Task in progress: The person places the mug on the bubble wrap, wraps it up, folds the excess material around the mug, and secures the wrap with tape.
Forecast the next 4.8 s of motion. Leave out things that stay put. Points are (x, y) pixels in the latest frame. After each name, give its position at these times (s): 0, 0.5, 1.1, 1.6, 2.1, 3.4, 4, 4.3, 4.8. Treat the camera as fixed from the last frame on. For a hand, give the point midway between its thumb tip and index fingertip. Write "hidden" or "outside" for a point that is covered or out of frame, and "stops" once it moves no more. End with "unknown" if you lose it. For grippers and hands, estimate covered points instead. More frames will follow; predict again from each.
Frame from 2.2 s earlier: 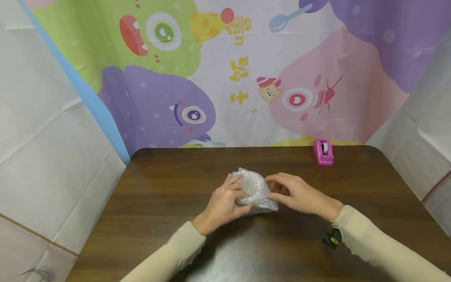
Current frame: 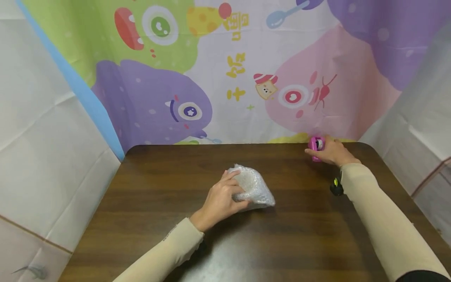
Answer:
right hand: (309, 143) (313, 150) stops

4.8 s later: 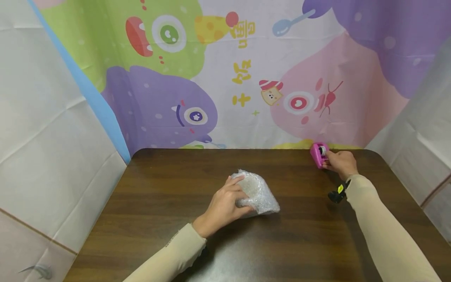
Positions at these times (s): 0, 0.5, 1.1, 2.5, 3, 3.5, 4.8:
strip of clear tape: hidden hidden hidden (327, 170) (329, 161) (326, 161) (327, 167)
right hand: (318, 156) (320, 154) (324, 157) (324, 173) (324, 163) stops

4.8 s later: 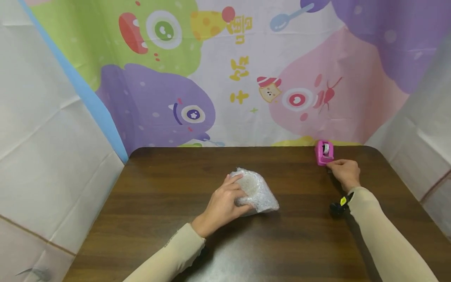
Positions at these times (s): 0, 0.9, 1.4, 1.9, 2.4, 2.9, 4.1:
strip of clear tape: (326, 164) (290, 174) (275, 183) (263, 198) (256, 205) (256, 205) (262, 200)
right hand: (321, 163) (287, 166) (272, 173) (261, 187) (255, 199) (253, 199) (262, 194)

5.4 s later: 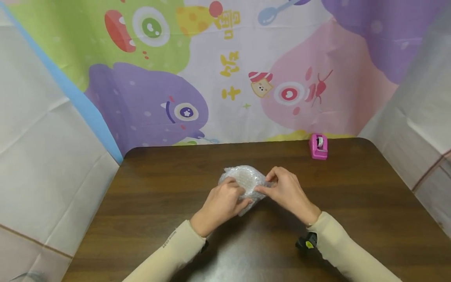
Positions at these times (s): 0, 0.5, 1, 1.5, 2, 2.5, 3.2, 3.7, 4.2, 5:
left hand: (243, 196) (245, 196) (246, 196) (244, 198) (245, 199) (244, 199) (247, 194) (238, 183) (230, 180) (231, 180)

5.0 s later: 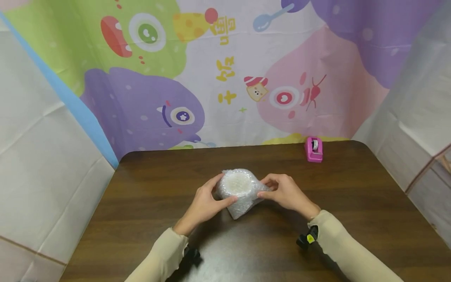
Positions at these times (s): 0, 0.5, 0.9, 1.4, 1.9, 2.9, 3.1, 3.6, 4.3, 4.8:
bubble-wrapped mug: (240, 192) (239, 191) (234, 188) (227, 184) (225, 183) (225, 182) (225, 183) (221, 180) (219, 178) (217, 177)
left hand: (227, 183) (226, 182) (221, 179) (214, 176) (211, 174) (215, 176) (214, 176) (212, 174) (210, 173) (208, 171)
right hand: (254, 188) (253, 188) (248, 185) (241, 181) (238, 179) (240, 180) (240, 180) (237, 178) (234, 176) (232, 175)

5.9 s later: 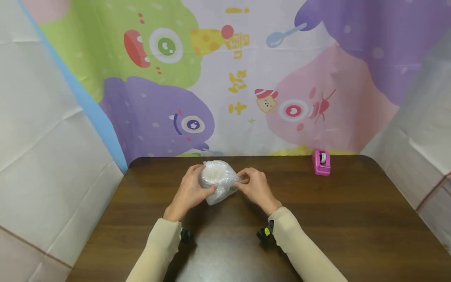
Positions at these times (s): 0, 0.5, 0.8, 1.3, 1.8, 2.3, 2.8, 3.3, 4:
bubble-wrapped mug: (218, 181) (215, 178) (215, 177) (214, 177) (213, 177) (211, 176) (206, 174) (202, 171) (197, 169)
left hand: (209, 174) (206, 172) (205, 172) (205, 172) (209, 178) (208, 176) (203, 174) (199, 173) (195, 170)
right hand: (233, 179) (230, 177) (229, 175) (228, 174) (227, 173) (224, 172) (219, 170) (215, 169) (211, 167)

